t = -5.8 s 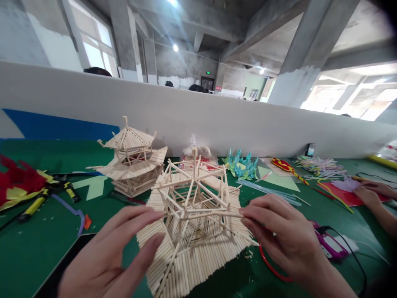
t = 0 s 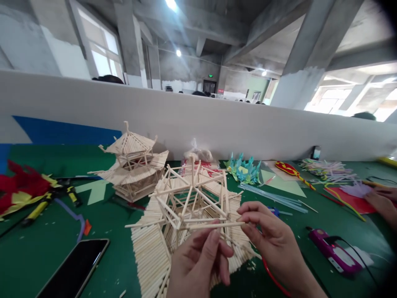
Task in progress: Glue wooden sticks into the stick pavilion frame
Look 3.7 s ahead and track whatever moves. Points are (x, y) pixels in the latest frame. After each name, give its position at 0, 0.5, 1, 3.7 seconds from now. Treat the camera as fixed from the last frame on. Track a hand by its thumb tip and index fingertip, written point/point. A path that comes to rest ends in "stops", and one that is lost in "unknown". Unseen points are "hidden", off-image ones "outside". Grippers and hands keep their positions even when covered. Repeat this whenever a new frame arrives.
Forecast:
thin wooden stick: (215, 225) (210, 219) (207, 218) (204, 210)
right hand: (242, 226)/(239, 227) (238, 222)/(231, 219) (235, 221)/(228, 217) (232, 217)/(227, 208)

